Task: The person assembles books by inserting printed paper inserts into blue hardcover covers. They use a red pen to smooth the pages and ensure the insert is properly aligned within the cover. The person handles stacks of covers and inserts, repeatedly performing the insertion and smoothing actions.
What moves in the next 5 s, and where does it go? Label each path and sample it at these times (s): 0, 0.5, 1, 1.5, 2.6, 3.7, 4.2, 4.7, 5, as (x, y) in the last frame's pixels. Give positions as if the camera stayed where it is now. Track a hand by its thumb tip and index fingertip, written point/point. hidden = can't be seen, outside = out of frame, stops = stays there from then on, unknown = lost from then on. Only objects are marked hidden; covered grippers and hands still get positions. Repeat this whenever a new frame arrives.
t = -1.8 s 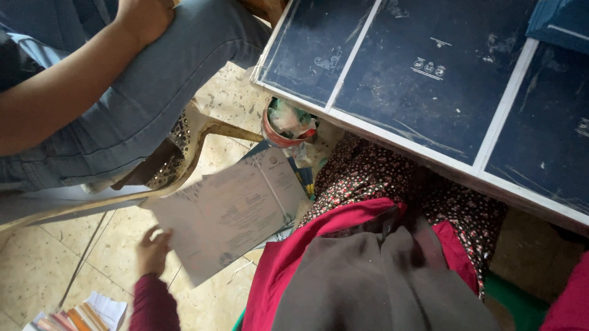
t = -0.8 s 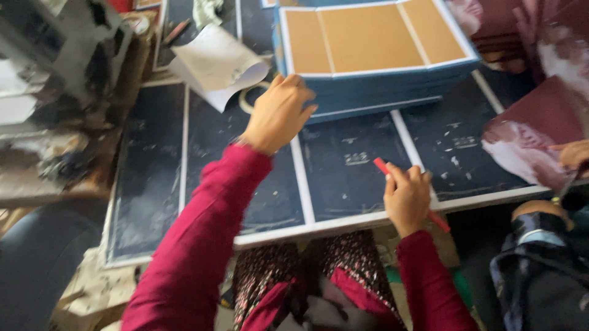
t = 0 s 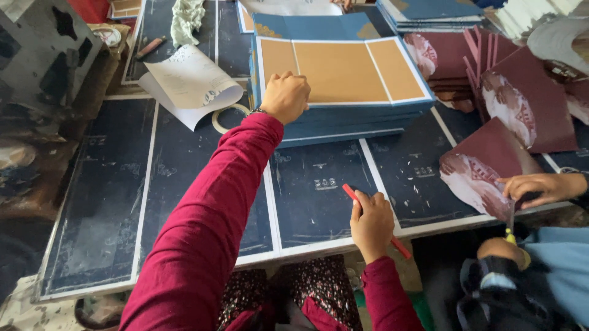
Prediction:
red pen: (377, 222) (377, 223) (395, 246) (391, 192) (358, 197) (387, 265) (288, 277) (284, 254) (273, 184)
blue hardcover cover with brown lining: (339, 72) (350, 53) (283, 165) (269, 218) (274, 207) stops
left hand: (305, 109)/(302, 102) (301, 53)/(299, 57) (237, 234)/(237, 211) (262, 281)/(265, 249) (333, 261)/(326, 212) (329, 263)/(327, 211) (241, 279)/(232, 217) (240, 281)/(233, 219) (238, 283)/(231, 219)
right hand: (356, 202)/(358, 195) (359, 204)/(358, 195) (362, 212)/(367, 194) (388, 185)/(383, 190) (324, 179)/(331, 185) (342, 243)/(349, 246) (239, 271)/(249, 269) (239, 247)/(249, 248) (236, 175)/(244, 175)

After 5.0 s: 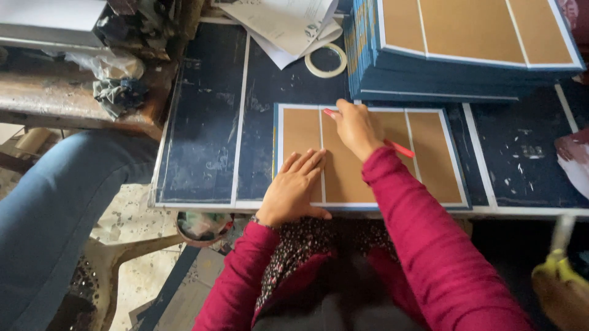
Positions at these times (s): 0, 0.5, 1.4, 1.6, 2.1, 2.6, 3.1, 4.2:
red pen: (370, 133) (363, 138) (436, 179) (437, 179) (436, 178) (391, 180) (354, 210) (491, 237)
printed invitation insert: (285, 18) (285, 18) (275, 1) outside outside (289, 37) (441, 90) (423, 178)
printed invitation insert: (280, 53) (280, 53) (280, 53) (280, 53) (297, 19) (337, 82) (317, 85) (249, 33)
left hand: (329, 222)/(326, 161) (333, 219)/(327, 158) (303, 20)/(308, 11) (338, 33)/(341, 18) outside (249, 45)/(233, 36) (380, 148)/(366, 140) (227, 29)/(209, 24)
right hand: (333, 117)/(339, 119) (326, 122)/(331, 126) (403, 159)/(418, 164) (402, 158)/(417, 163) (403, 156)/(415, 159) (366, 156)/(363, 161) (379, 173)/(386, 152) (466, 212)/(469, 214)

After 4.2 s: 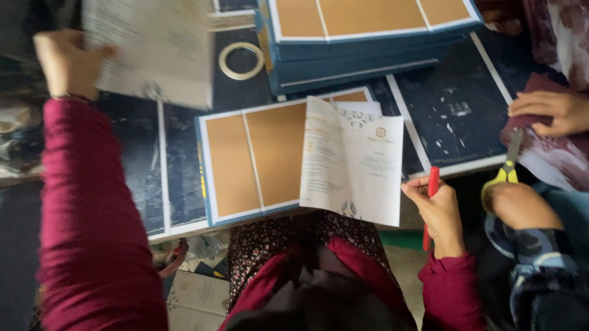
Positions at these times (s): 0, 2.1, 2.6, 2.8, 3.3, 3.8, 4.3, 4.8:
red pen: (431, 204) (444, 189) (442, 187) (441, 186) (439, 183) (436, 167) (428, 165) (424, 169)
printed invitation insert: (352, 164) (288, 129) (259, 149) (254, 149) (288, 141) (294, 142) (294, 138) (288, 140)
printed invitation insert: (149, 51) (157, 66) stops
left hand: (122, 52)/(99, 51) (180, 198)/(176, 197) (205, 207)/(200, 211) (205, 206)/(200, 212) (205, 205)/(201, 210) stops
right hand: (404, 185)/(408, 187) (433, 152)/(438, 147) unknown

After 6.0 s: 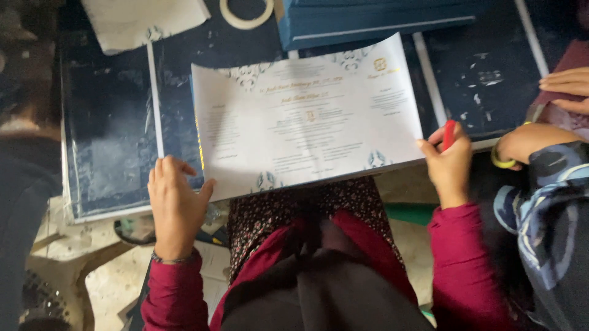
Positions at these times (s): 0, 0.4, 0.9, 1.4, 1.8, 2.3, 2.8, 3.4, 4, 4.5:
red pen: (448, 143) (446, 150) (443, 151) (443, 149) (435, 154) (474, 135) (398, 217) (358, 98) (361, 103) (387, 203)
left hand: (212, 187)/(190, 177) (352, 123)/(333, 71) (409, 102)/(396, 56) (408, 100)/(393, 55) (327, 167)/(303, 111) (324, 188)/(306, 120) (372, 164)/(360, 116) (357, 161)/(341, 113) (357, 162)/(342, 113) (371, 142)/(366, 104)
right hand: (422, 141)/(433, 141) (422, 143)/(427, 138) (418, 143)/(425, 140) (419, 145)/(425, 143) (416, 136)/(417, 138) (475, 121)/(482, 129) (383, 182)/(384, 160) (349, 71)/(347, 59) (351, 69)/(347, 60) (377, 169)/(374, 155)

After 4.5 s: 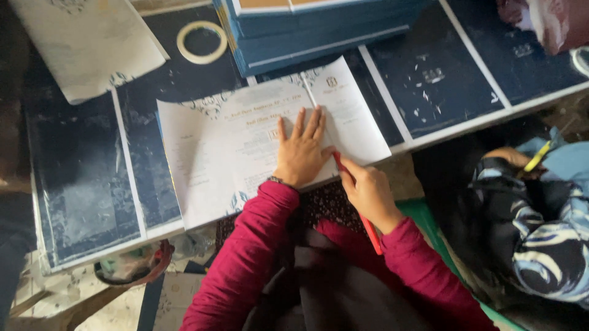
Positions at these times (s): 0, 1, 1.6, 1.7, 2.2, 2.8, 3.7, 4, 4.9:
red pen: (358, 204) (315, 96) (311, 181) (311, 187) (278, 247) (233, 134) (255, 222) (258, 251) (234, 147)
left hand: (335, 149)/(324, 115) (188, 176)/(171, 180) (176, 175)/(172, 177) (184, 155)/(176, 150) (181, 179)/(172, 185) stops
right hand: (343, 174)/(339, 161) (308, 85)/(301, 72) (304, 177)/(294, 153) (299, 173)/(291, 152) (260, 218)/(254, 199) (215, 115)/(215, 111) (235, 187)/(233, 178) (243, 220)/(238, 199) (230, 142)/(214, 135)

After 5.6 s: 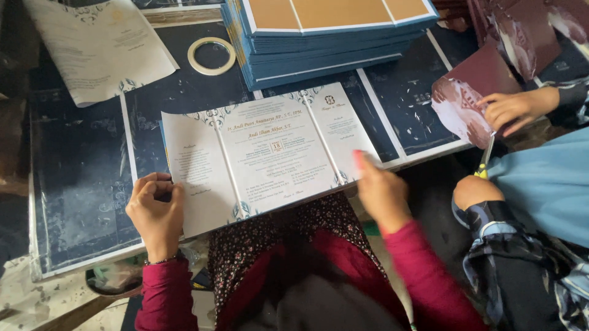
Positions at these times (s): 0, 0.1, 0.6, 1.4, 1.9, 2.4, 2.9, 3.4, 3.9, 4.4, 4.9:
red pen: (364, 167) (376, 169) (376, 109) (354, 102) (338, 115) (333, 166) (306, 181) (272, 137) (257, 114) (247, 152) (240, 203)
left hand: (177, 187)/(174, 191) (179, 187)/(176, 190) (176, 188)/(165, 176) (176, 187)/(176, 178) (175, 187)/(176, 180) (180, 188)/(175, 181) (178, 188)/(169, 178) (177, 189)/(169, 180) (177, 190)/(169, 181) (176, 189)/(168, 180) (179, 225)/(163, 211)
right hand: (363, 176)/(357, 153) (377, 177)/(372, 159) (350, 99)/(346, 97) (332, 98)/(322, 92) (313, 110)/(314, 104) (308, 169)/(310, 162) (279, 190)/(273, 190) (238, 138)/(241, 137) (228, 115)/(220, 110) (214, 159)/(223, 164) (215, 219)/(209, 224)

